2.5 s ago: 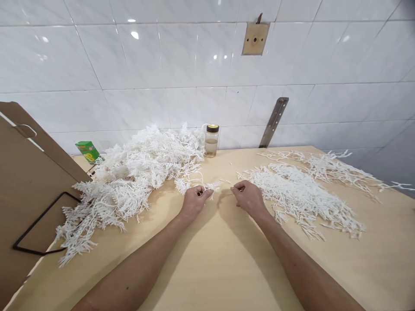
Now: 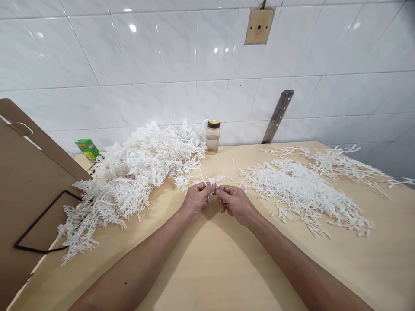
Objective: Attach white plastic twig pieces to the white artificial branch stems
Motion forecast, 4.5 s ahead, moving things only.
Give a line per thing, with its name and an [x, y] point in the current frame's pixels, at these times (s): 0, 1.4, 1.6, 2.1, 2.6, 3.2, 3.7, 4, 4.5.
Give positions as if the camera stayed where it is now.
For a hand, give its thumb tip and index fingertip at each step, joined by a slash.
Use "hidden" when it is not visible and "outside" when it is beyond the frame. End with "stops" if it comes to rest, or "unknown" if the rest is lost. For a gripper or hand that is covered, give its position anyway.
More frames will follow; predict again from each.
white plastic branch with twig clusters: [199, 181] [207, 183] [206, 183] [203, 183] stops
left hand: [217, 184]/[212, 192] [217, 194]/[218, 200] [218, 191]/[220, 195] [215, 192]/[217, 195] [215, 191]/[218, 192] [219, 190]/[215, 194] [223, 189]/[215, 193] stops
right hand: [213, 190]/[215, 197] [224, 189]/[229, 197] [224, 192]/[227, 196] [220, 191]/[224, 199] [222, 190]/[224, 198] [221, 198]/[220, 199] [238, 188]/[237, 189] [230, 184]/[229, 189] [223, 193]/[222, 195]

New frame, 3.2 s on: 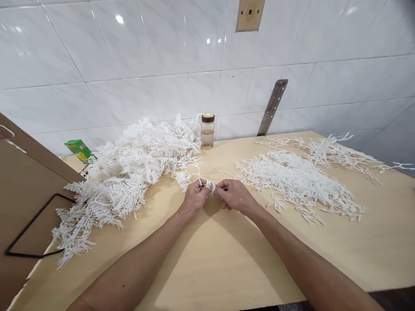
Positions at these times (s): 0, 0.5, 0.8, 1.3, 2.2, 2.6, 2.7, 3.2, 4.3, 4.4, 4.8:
right hand: [217, 192]/[217, 194] [234, 182]/[233, 182] [225, 179]/[225, 184] [219, 187]/[218, 189] [217, 186]/[218, 190] [219, 190]/[217, 193] [219, 191]/[217, 193] [236, 179]/[234, 178] [225, 186]/[224, 189] [235, 180]/[234, 180] [223, 180]/[222, 183]

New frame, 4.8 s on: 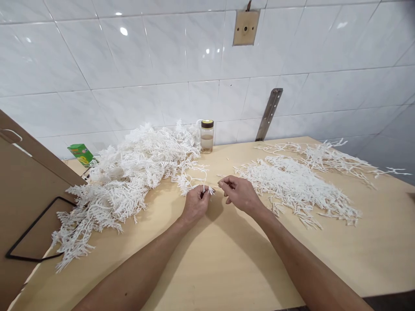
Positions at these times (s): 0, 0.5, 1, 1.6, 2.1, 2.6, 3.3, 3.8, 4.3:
white plastic branch with twig clusters: [196, 181] [191, 180] [194, 181] [197, 181] [201, 182] [200, 181] [208, 185] [209, 189] [219, 196]
left hand: [211, 192]/[214, 196] [203, 187]/[206, 187] [208, 190]/[209, 198] [211, 194]/[210, 203] [214, 194]/[215, 201] [212, 193]/[213, 201] [217, 200]/[219, 205] [231, 213]/[232, 210] [212, 190]/[214, 193]
right hand: [222, 184]/[222, 187] [228, 187]/[224, 180] [212, 188]/[211, 186] [217, 189]/[213, 194] [233, 183]/[230, 185] [217, 191]/[214, 195] [244, 178]/[242, 175] [222, 179]/[219, 187] [229, 171]/[222, 179]

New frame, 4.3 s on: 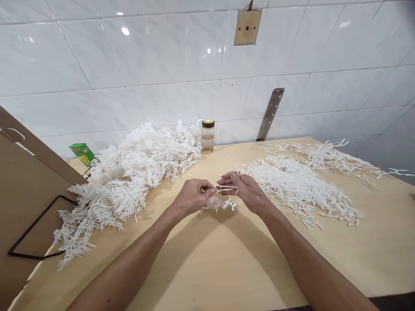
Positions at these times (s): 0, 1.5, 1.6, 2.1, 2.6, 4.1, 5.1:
white plastic branch with twig clusters: [219, 196] [210, 189] [211, 190] [205, 194] [212, 192] [213, 191] [212, 199]
left hand: [212, 190]/[215, 192] [208, 190]/[208, 189] [210, 191]/[211, 191] [214, 179]/[203, 191] [214, 189]/[214, 184] [213, 192]/[213, 191] [221, 191]/[214, 193]
right hand: [230, 171]/[222, 179] [217, 189]/[214, 187] [218, 186]/[216, 191] [217, 185]/[220, 196] [220, 180]/[222, 190] [219, 186]/[219, 190] [220, 187]/[222, 188]

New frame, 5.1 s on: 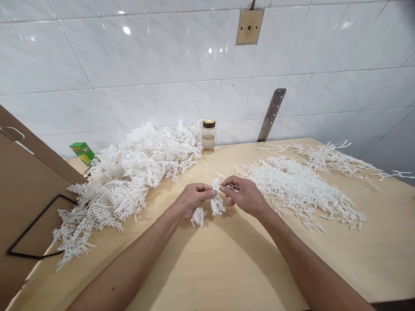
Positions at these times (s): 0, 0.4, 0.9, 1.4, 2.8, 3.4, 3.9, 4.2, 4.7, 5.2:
white plastic branch with twig clusters: [213, 200] [204, 202] [204, 204] [204, 204] [202, 204] [204, 205] [204, 205] [202, 204] [201, 199] [210, 201]
left hand: [222, 192]/[215, 194] [218, 190]/[208, 194] [217, 186]/[207, 195] [216, 184]/[207, 195] [211, 190]/[206, 196] [212, 188]/[208, 196] [212, 187]/[208, 195] [212, 186]/[207, 194] [206, 181]/[201, 189] [214, 182]/[207, 191]
right hand: [221, 188]/[222, 189] [221, 190]/[221, 193] [224, 190]/[222, 192] [221, 186]/[218, 185] [219, 191]/[216, 192] [225, 186]/[224, 187] [263, 168]/[264, 170] [265, 167]/[264, 169] [224, 180]/[220, 177] [223, 183]/[218, 180]

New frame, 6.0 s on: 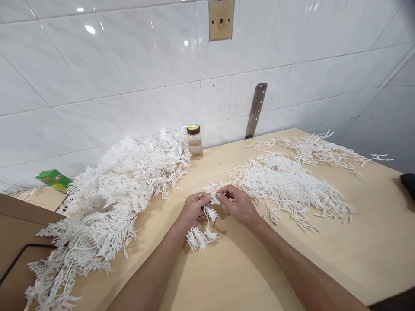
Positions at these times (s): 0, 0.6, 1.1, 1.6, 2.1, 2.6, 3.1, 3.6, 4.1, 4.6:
right hand: [219, 194]/[218, 196] [218, 196]/[217, 196] [218, 195]/[216, 196] [218, 194]/[218, 199] [218, 196]/[218, 199] [222, 196]/[220, 197] [247, 182]/[247, 181] [220, 196]/[216, 196] [221, 195]/[218, 198] [224, 193]/[223, 197]

